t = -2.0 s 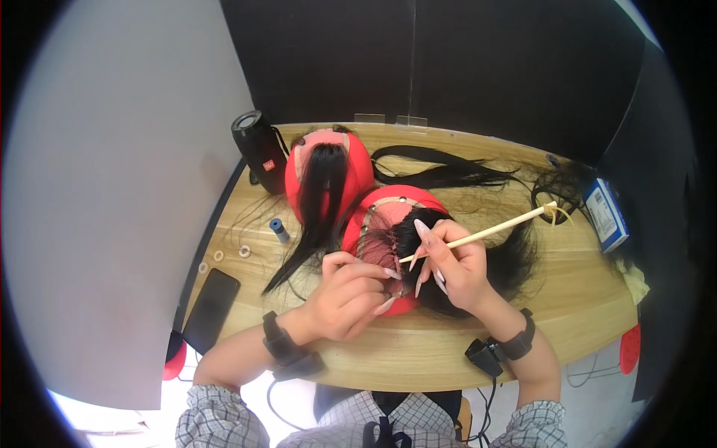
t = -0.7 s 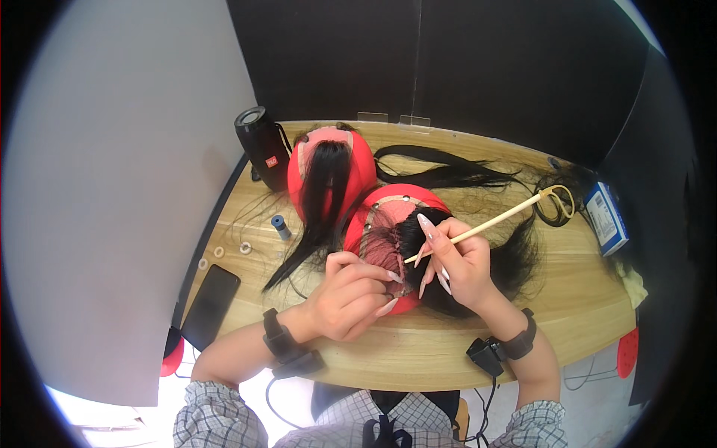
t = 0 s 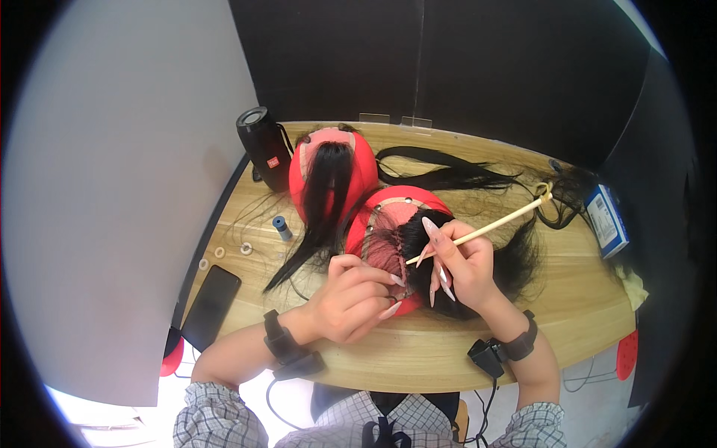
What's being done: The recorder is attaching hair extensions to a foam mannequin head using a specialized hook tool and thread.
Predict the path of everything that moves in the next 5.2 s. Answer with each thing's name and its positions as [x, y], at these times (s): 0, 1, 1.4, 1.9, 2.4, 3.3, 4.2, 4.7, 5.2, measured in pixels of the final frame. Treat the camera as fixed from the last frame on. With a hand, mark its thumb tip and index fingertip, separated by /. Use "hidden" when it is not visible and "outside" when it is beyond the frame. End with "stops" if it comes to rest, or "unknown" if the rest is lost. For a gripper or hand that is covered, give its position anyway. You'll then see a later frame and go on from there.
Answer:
wooden hook tool with rubber band: [479, 231] [476, 228] [478, 230] [478, 231] [482, 225] [507, 214] [500, 209] [505, 202] [525, 189]
right hand: [436, 233]/[428, 252] [429, 238]/[428, 260] [430, 245]/[428, 263] [429, 249]/[428, 266] [431, 253]/[435, 272] [485, 243]/[487, 253] [493, 203]/[507, 221] [503, 193]/[508, 219] [508, 193]/[497, 205]

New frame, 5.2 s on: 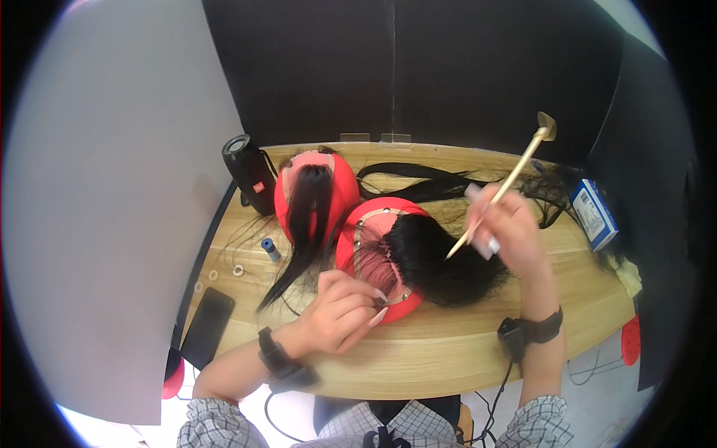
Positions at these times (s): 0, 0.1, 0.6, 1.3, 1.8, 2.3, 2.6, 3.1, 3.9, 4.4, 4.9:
wooden hook tool with rubber band: [500, 195] [470, 221] [470, 228] [467, 225] [468, 225] [466, 227] [467, 229] [468, 271] [518, 240] [440, 275] [475, 241]
right hand: [483, 200]/[473, 212] [444, 242]/[439, 248] [424, 242]/[442, 247] [423, 239]/[443, 245] [424, 239]/[442, 246] [423, 243]/[441, 252] [421, 248]/[440, 258] [403, 291]/[425, 289] [475, 234]/[474, 252] [417, 297]/[421, 231] [462, 246]/[458, 239]

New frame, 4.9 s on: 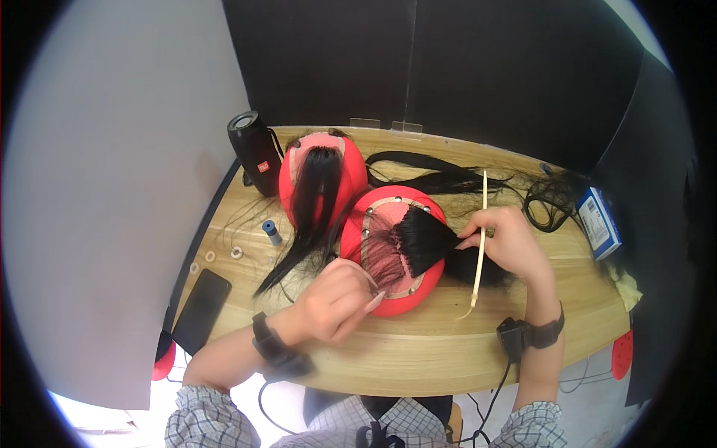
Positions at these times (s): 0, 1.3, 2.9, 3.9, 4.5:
wooden hook tool with rubber band: [482, 239] [468, 246] [447, 234] [489, 263] [596, 217]
red foam head with half-finished black wig: [402, 244] [403, 230] [397, 239] [390, 232] [401, 235]
thin lock of black hair: [372, 291] [339, 241] hidden hidden hidden
left hand: [372, 298]/[368, 301] [338, 229]/[339, 254] [401, 215]/[409, 201] [270, 109]/[300, 149] [385, 233]/[376, 243]
right hand: [469, 242]/[465, 235] [455, 262]/[456, 246] [421, 215]/[414, 188] [477, 253]/[479, 244] [594, 144]/[535, 148]

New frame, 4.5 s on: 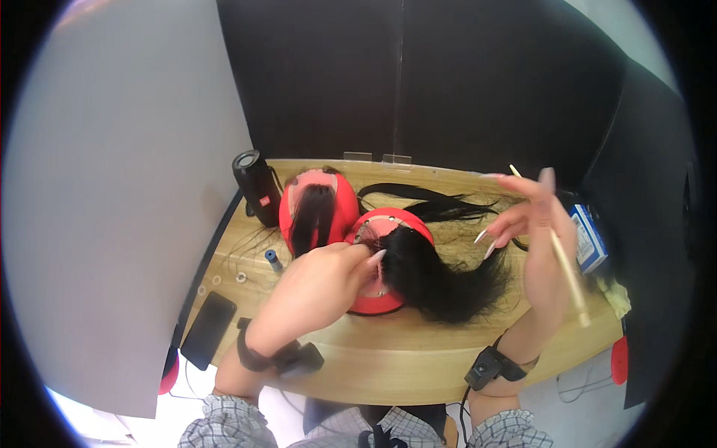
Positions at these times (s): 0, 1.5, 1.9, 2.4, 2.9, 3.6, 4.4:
wooden hook tool with rubber band: [555, 241] [435, 219] [436, 221] [430, 209] [429, 212] [435, 217] [438, 221]
left hand: [371, 261]/[364, 269] [367, 301]/[359, 305] [370, 310]/[359, 310] stops
right hand: [548, 178]/[499, 184] [399, 231]/[396, 245] [400, 237]/[393, 250] [395, 239]/[392, 248] [391, 244]/[392, 249] [392, 245]/[394, 251] [398, 247]/[396, 253]

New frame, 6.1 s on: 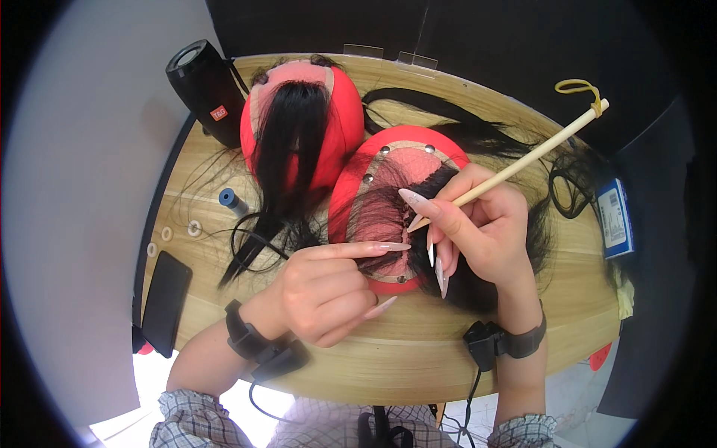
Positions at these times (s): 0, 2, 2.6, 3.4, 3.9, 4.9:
wooden hook tool with rubber band: [510, 170] [510, 167] [496, 149] [480, 158] [483, 161] [491, 156]
thin lock of black hair: [272, 248] [273, 248] [318, 257] [278, 252] [283, 256] [378, 264]
left hand: [373, 296]/[363, 301] [373, 296]/[363, 301] [380, 309]/[364, 304] [342, 257]/[346, 255] [363, 286]/[368, 272] [367, 288]/[379, 267]
right hand: [428, 204]/[437, 214] [430, 207]/[427, 216] [434, 194]/[412, 203] [419, 200]/[408, 213] stops

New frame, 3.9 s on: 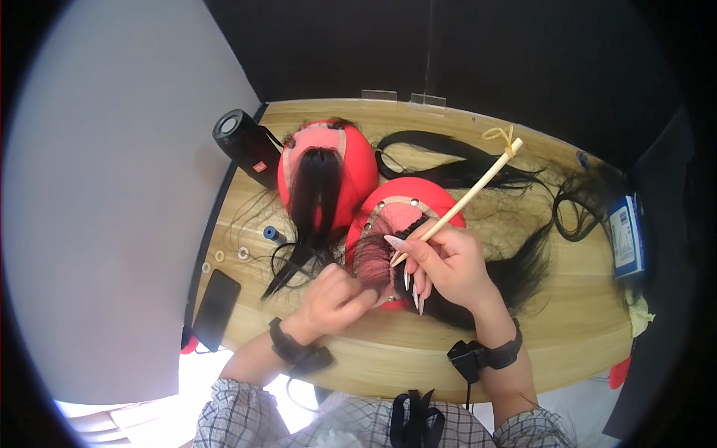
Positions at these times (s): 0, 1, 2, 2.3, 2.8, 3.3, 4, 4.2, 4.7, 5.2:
thin lock of black hair: [311, 277] [381, 285] [384, 273] [384, 276] [391, 304] [400, 318] [409, 310] [409, 310] [409, 306] [409, 319]
left hand: [372, 301]/[373, 290] [372, 302]/[380, 287] [374, 296]/[369, 292] [371, 301]/[367, 295] [374, 310]/[375, 304] [390, 319]/[388, 319] [402, 318]/[405, 316] [403, 318]/[407, 316] [409, 317]/[407, 314] [409, 319]/[402, 320]
right hand: [405, 244]/[397, 247] [404, 246]/[397, 250] [408, 236]/[400, 248] [406, 237]/[400, 249] [405, 239]/[395, 242] [410, 234]/[398, 244] [411, 240]/[403, 244] [414, 241]/[403, 243] [415, 239]/[406, 243] [419, 231]/[411, 245]

